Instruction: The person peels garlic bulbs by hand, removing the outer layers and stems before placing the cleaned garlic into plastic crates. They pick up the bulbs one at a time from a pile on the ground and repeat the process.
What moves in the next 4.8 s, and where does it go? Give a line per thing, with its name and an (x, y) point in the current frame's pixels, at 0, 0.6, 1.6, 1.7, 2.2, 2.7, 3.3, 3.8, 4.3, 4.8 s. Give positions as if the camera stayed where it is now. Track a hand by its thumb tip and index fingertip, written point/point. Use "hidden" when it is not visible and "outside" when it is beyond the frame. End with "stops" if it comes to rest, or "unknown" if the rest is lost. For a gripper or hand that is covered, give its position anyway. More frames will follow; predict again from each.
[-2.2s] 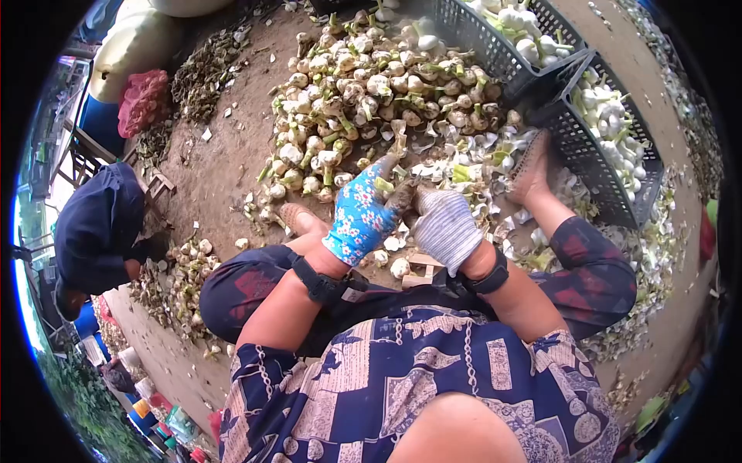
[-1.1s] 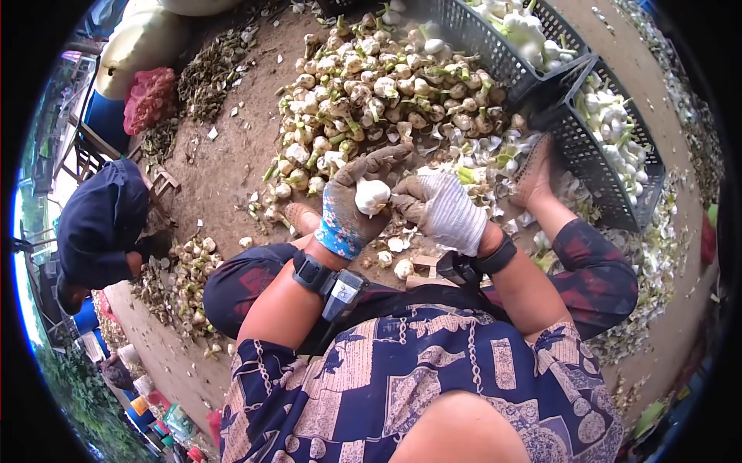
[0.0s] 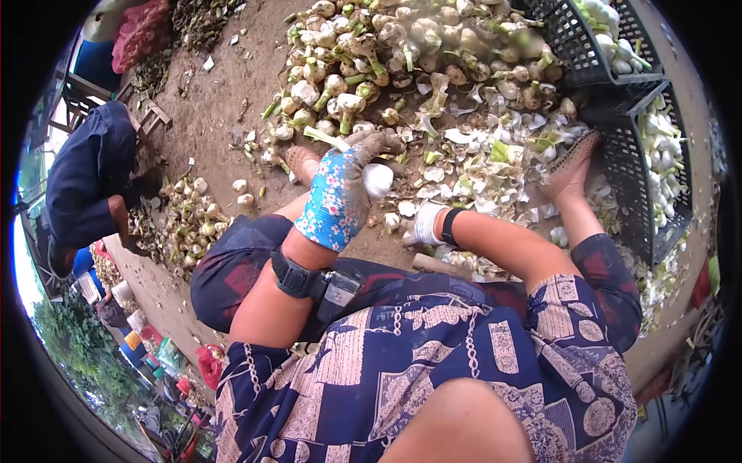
garlic bulb with thin pale stem: (377, 179) (366, 169) hidden hidden (424, 243) (420, 253) (413, 235) hidden hidden hidden
large garlic bulb with green stem: hidden hidden (461, 240) (458, 243) (467, 220) (470, 221) (463, 211) (452, 212) (457, 211) (463, 210)
left hand: (372, 132)/(392, 139) (360, 130)/(376, 136) (451, 252)/(470, 186) (460, 272)/(473, 196) (448, 205)/(464, 165) (445, 242)/(471, 170) (453, 224)/(468, 175) (451, 202)/(452, 177) (442, 193)/(443, 175) (438, 192)/(445, 165)
right hand: (407, 236)/(403, 227) (407, 241)/(407, 240) (494, 222)/(483, 209) (491, 227)/(479, 210) (519, 222)/(498, 206) (515, 198)/(529, 155) (485, 225)/(489, 201) (498, 205)/(502, 193) (457, 208)/(463, 191) (514, 222)/(513, 173)

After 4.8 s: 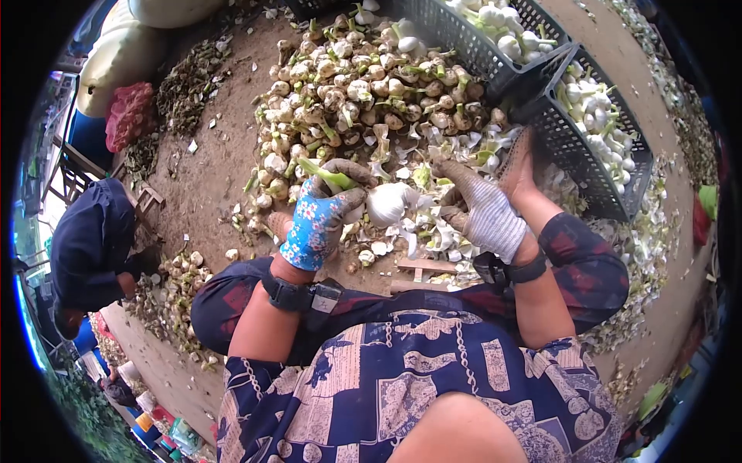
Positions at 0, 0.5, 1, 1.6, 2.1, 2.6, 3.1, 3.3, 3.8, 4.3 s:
garlic bulb with thin pale stem: hidden (341, 195) (341, 190) (340, 185) (349, 198) (357, 187) (340, 166) hidden hidden hidden
large garlic bulb with green stem: (386, 204) (374, 185) (410, 188) (416, 191) (580, 72) outside (493, 12) (493, 12) hidden hidden
left hand: (364, 195)/(365, 175) (341, 169)/(343, 153) (362, 166)/(361, 147) (333, 153)/(333, 147) (348, 158)/(353, 166) (362, 168)/(359, 165) (326, 140)/(337, 141) (362, 144)/(384, 145) (327, 208)/(313, 207) (363, 204)/(361, 195)
right hand: (448, 212)/(432, 173) (439, 219)/(436, 175) (409, 204)/(407, 163) (414, 210)/(413, 172) (564, 76)/(587, 57) outside (472, 34)/(446, 21) (407, 175)/(387, 140) (608, 131)/(608, 106) (391, 214)/(371, 188)

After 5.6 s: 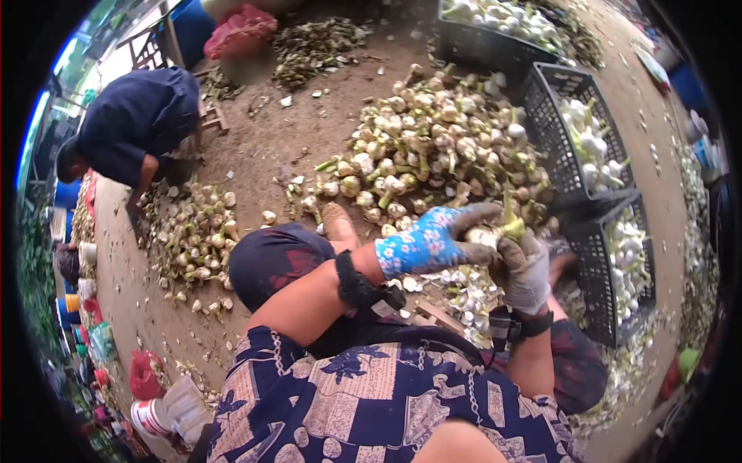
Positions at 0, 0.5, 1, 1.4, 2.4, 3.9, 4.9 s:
garlic bulb with long stem: (482, 241) (477, 215) (456, 229) (452, 242) (419, 202) (443, 265) (450, 267)
small garlic bulb with green stem: hidden hidden hidden hidden hidden (467, 234) (479, 249)
left hand: (489, 246)/(499, 215) (470, 211)/(472, 190) (457, 196)/(474, 212) (462, 228)/(460, 224) (425, 178)/(439, 176) (461, 217)/(471, 228) (470, 233)/(477, 225)
right hand: (502, 236)/(494, 238) (502, 233)/(491, 231) (506, 248)/(513, 238) (461, 249)/(460, 246) (470, 259)/(459, 241) (486, 247)/(481, 244) (509, 262)/(491, 258)

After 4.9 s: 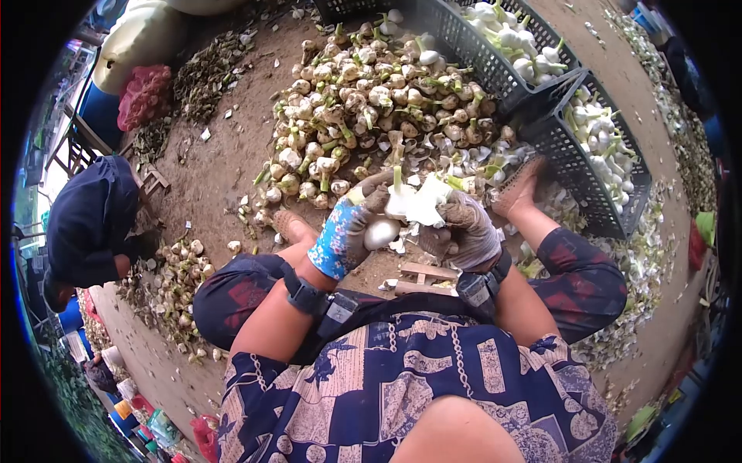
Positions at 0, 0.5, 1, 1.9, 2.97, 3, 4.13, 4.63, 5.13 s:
garlic bulb with long stem: (381, 233) (368, 215) hidden hidden hidden hidden hidden hidden hidden
small garlic bulb with green stem: (402, 201) (394, 193) (396, 202) (441, 197) hidden hidden hidden hidden hidden
garlic bulb with short stem: hidden hidden hidden hidden (357, 188) (357, 188) (409, 178) (424, 197) (429, 199)
left hand: (384, 189)/(396, 175) (374, 183)/(381, 178) (377, 195)/(380, 184) (429, 171)/(426, 159) (293, 170)/(289, 161) (304, 172)/(295, 159) (417, 200)/(412, 158) (426, 218)/(422, 163) (430, 221)/(435, 170)
right hand: (438, 204)/(418, 206) (495, 234)/(468, 211) (420, 212)/(420, 211) (442, 209)/(432, 161) (357, 192)/(353, 183) (360, 186)/(356, 177) (452, 189)/(439, 174) (440, 194)/(432, 193) (456, 195)/(443, 205)

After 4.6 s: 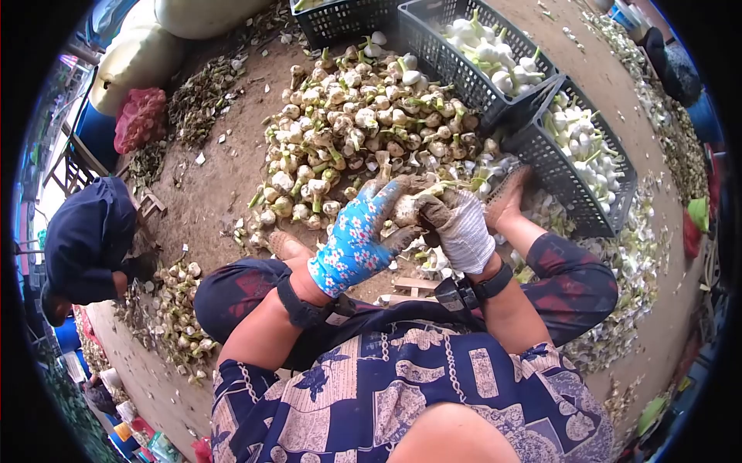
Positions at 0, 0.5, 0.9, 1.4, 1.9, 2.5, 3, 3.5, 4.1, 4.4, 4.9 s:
garlic bulb with short stem: (407, 210) (411, 211) (416, 218) (418, 219) (419, 210) (414, 218) (412, 227) hidden hidden hidden (395, 223)
left hand: (410, 229)/(403, 178) (413, 231)/(415, 184) (421, 231)/(426, 193) (414, 241)/(423, 192) (410, 193)/(403, 171) (399, 200)/(429, 191) (420, 222)/(419, 199) (411, 230)/(417, 214) (404, 215)/(405, 191) (408, 211)/(405, 193) (401, 203)/(408, 187)
right hand: (421, 205)/(414, 205) (436, 206)/(425, 216) (439, 216)/(433, 229) (435, 213)/(427, 222) (436, 216)/(430, 211) (490, 221)/(467, 209) (414, 230)/(421, 228) (411, 248)/(409, 242) (406, 228)/(412, 208) (407, 230)/(407, 219) (397, 227)/(410, 219)

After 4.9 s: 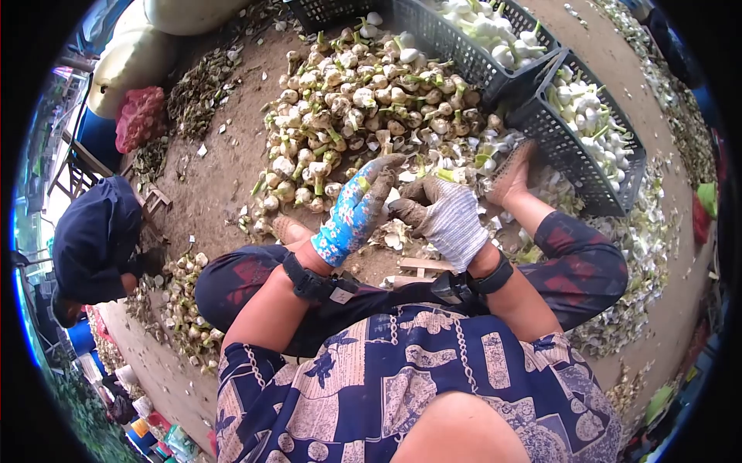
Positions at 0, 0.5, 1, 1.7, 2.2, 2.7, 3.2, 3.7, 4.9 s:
garlic bulb with short stem: (391, 200) (391, 206) (391, 211) (368, 186) (379, 179) hidden hidden hidden hidden
left hand: (395, 179)/(403, 163) (391, 184)/(391, 153) (396, 193)/(405, 156) (359, 156)/(390, 139) (368, 156)/(385, 146) (450, 182)/(440, 146) (370, 213)/(373, 204) (356, 206)/(339, 202) (434, 208)/(443, 141)
right hand: (393, 205)/(407, 197) (400, 208)/(397, 201) (416, 198)/(415, 195) (435, 231)/(436, 214) (442, 222)/(446, 197) (577, 147)/(596, 111) (464, 291)/(434, 229) (446, 203)/(435, 194) (446, 173)/(442, 172)

